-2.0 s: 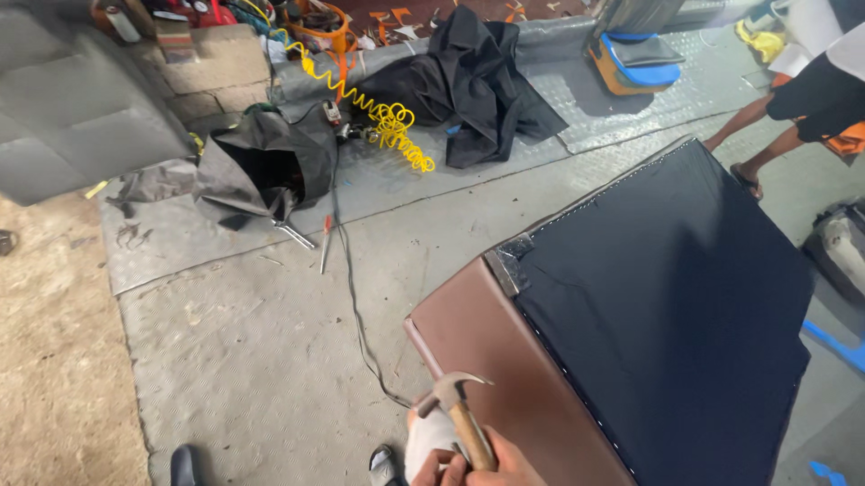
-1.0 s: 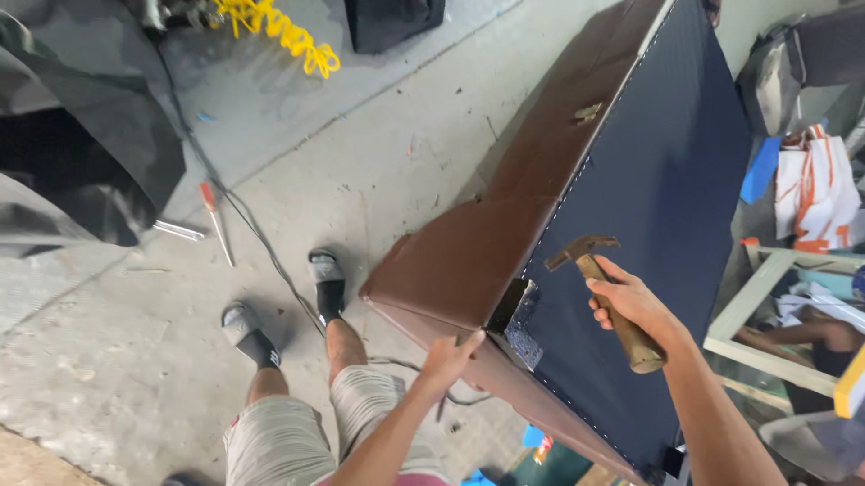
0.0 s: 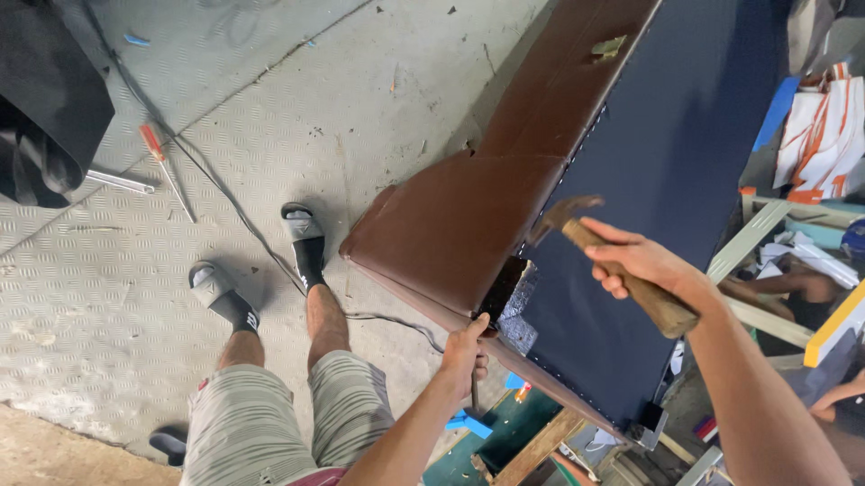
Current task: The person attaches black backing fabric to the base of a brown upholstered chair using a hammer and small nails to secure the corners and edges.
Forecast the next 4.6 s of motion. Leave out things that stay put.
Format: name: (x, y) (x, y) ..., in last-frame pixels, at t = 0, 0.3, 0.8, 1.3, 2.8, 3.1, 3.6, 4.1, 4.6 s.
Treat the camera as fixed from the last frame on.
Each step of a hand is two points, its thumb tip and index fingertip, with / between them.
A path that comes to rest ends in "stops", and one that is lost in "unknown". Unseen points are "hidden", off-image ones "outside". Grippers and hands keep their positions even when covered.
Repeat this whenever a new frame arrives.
claw hammer with wooden handle: (611, 259) (627, 319) (487, 457) (503, 393) (515, 383) (522, 385) (512, 368) (540, 394) (552, 400)
thin metal nail punch: (476, 378) (449, 346) hidden hidden hidden hidden hidden hidden hidden
left hand: (486, 317)/(491, 338) (492, 311)/(472, 316) (497, 322)/(528, 268) (516, 290)/(553, 273) (510, 284)/(546, 270) stops
right hand: (589, 255)/(584, 221) (622, 315)/(611, 303) (504, 444)/(491, 436) (514, 395)/(511, 381) (526, 380)/(520, 366) (535, 379)/(529, 365) (524, 374)/(515, 364) (547, 386)/(538, 393) (551, 387)/(550, 394)

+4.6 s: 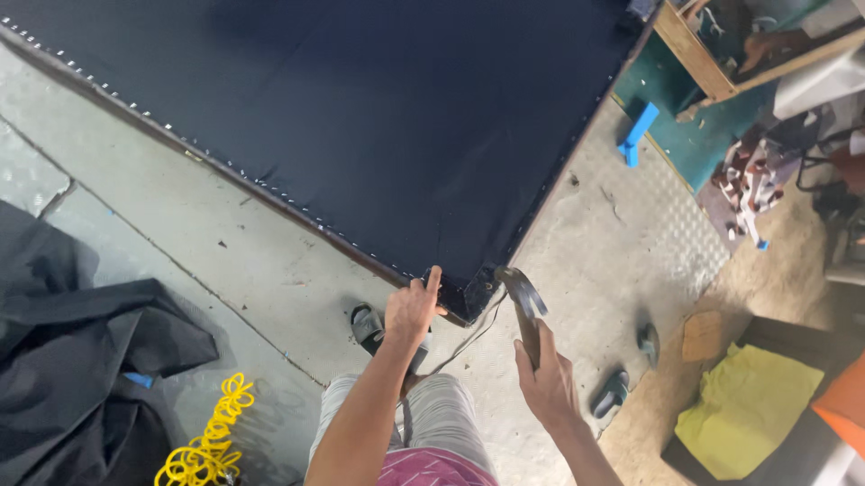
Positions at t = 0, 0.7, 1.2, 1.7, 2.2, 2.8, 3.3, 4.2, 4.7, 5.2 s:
claw hammer with wooden handle: (530, 331) (485, 334) (516, 363) (532, 413) (581, 454) outside (607, 481) outside stops
thin metal nail punch: hidden hidden (410, 346) (492, 393) (548, 435) (562, 466) (578, 458) (590, 470) (598, 477) (592, 478)
handful of small nails: hidden hidden hidden (496, 411) (464, 419) (532, 450) (557, 458) outside outside outside
left hand: (444, 312)/(432, 266) (428, 303)/(426, 261) (422, 302)/(422, 316) (503, 382)/(499, 396) (476, 418)/(482, 405) (530, 451)/(553, 434) (566, 458)/(581, 439) (567, 472)/(573, 477) outside (555, 477)/(560, 479)
right hand: (515, 343)/(528, 319) (480, 349)/(489, 323) (494, 370)/(500, 362) (505, 424)/(516, 406) (560, 460)/(567, 441) outside/(577, 473) (590, 484)/(592, 466) outside/(587, 479) outside/(592, 485) outside

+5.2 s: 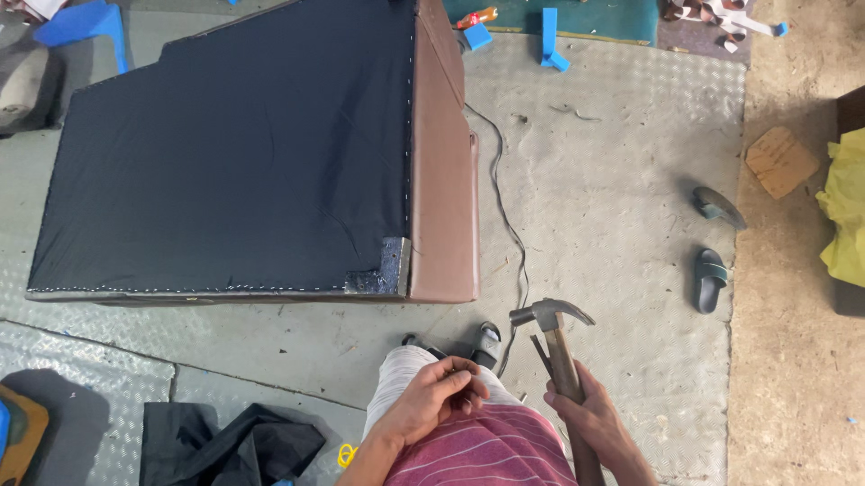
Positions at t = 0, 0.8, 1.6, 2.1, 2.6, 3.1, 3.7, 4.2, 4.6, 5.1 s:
claw hammer with wooden handle: (565, 373) (575, 368) (569, 370) (472, 403) (408, 408) (415, 355) (421, 326) (420, 324) (416, 327) (418, 320)
thin metal nail punch: (545, 362) (562, 375) (539, 415) (431, 426) (365, 420) (379, 359) (390, 326) stops
single small nail: hidden hidden (419, 358) (407, 282) (409, 284) stops
left hand: (465, 374)/(477, 374) (448, 363)/(455, 370) (412, 355)/(417, 355) (406, 273)/(409, 272) (414, 275)/(417, 270) (416, 280)/(420, 274) stops
right hand: (546, 397)/(552, 379) (564, 392)/(562, 390) (544, 407)/(549, 390) (440, 425)/(468, 397) (377, 422)/(424, 389) (389, 369)/(434, 338) (396, 340)/(439, 312) (393, 339)/(434, 314) stops

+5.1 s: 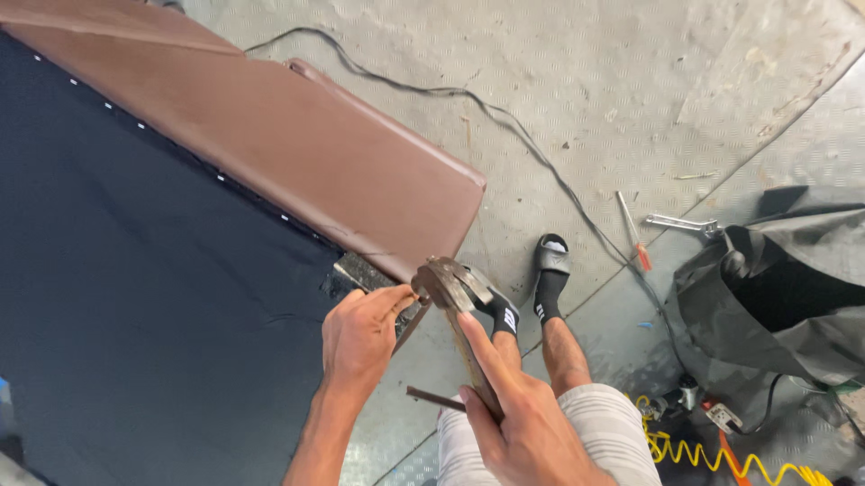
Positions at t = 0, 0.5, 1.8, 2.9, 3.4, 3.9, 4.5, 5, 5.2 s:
claw hammer with wooden handle: (468, 344) (470, 360) (487, 359) (458, 360) (469, 358) (494, 348) (457, 354) (499, 360) (467, 356)
thin metal nail punch: (441, 400) (434, 410) (440, 414) (423, 419) (431, 408) (441, 402) (423, 403) (447, 399) (427, 397)
left hand: (407, 301)/(411, 287) (404, 304)/(409, 289) (344, 286)/(354, 293) (355, 272)/(353, 298) (355, 271)/(354, 295) (353, 270)/(352, 296) (351, 269)/(353, 293) (354, 273)/(354, 298) (349, 266)/(350, 290)
right hand: (471, 400)/(472, 322) (463, 408)/(461, 327) (476, 407)/(489, 335) (463, 404)/(476, 328) (471, 394)/(480, 312) (477, 388)/(507, 324) (460, 386)/(469, 317) (464, 392)/(492, 322) (458, 388)/(479, 318)

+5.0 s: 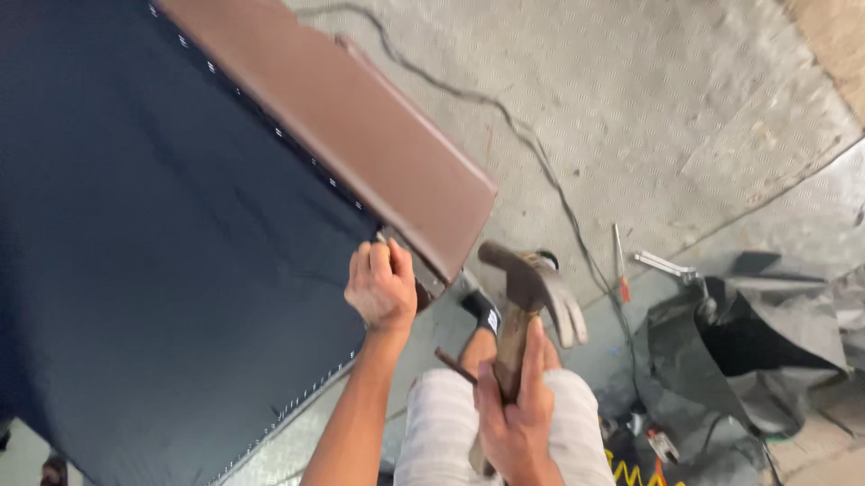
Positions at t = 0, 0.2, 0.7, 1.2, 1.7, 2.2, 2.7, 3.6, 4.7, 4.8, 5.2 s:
claw hammer with wooden handle: (514, 344) (484, 336) (534, 342) (559, 344) (575, 366) (575, 359) (578, 313) (601, 328) (630, 337) (623, 338) (592, 339)
thin metal nail punch: (461, 370) (442, 365) (485, 372) (409, 277) (450, 243) (465, 244) (452, 252) (456, 270) (459, 252) (462, 255) (457, 259)
left hand: (391, 243)/(387, 265) (390, 235)/(387, 257) (437, 346)/(450, 347) (419, 265)/(418, 283) (468, 244)/(450, 245) (473, 254)/(456, 253) (462, 263)/(448, 258) (465, 277)/(445, 263) (464, 264)/(452, 263) (466, 267)/(452, 266) (464, 272)/(451, 269)
right hand: (475, 367)/(514, 310) (470, 363)/(502, 305) (505, 374)/(553, 317) (533, 371)/(582, 318) (548, 390)/(597, 337) (549, 392)/(594, 322) (562, 363)/(601, 269) (586, 375)/(648, 283) (596, 403)/(659, 320) (587, 401)/(651, 313) (563, 397)/(618, 307)

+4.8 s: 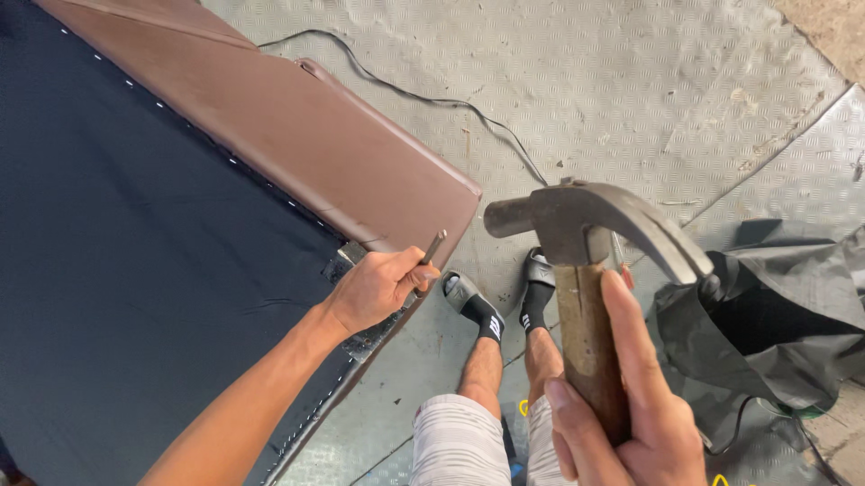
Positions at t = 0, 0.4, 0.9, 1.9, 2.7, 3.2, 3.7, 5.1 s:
claw hammer with wooden handle: (589, 324) (559, 330) (525, 329) (645, 350) (666, 345) (559, 382) (649, 338) outside
thin metal nail punch: (427, 259) (422, 264) (425, 274) (428, 277) (363, 240) hidden hidden hidden
left hand: (432, 271)/(418, 271) (430, 276)/(418, 274) (433, 286)/(417, 278) (437, 287)/(418, 279) (356, 230)/(368, 261) (480, 432)/(484, 441) unknown
right hand: (561, 397)/(614, 293) (537, 395)/(581, 292) (518, 380)/(553, 278) (568, 371)/(627, 273) (630, 399)/(683, 326) (550, 428)/(556, 381) (640, 350)/(647, 324) (659, 273)/(627, 244)

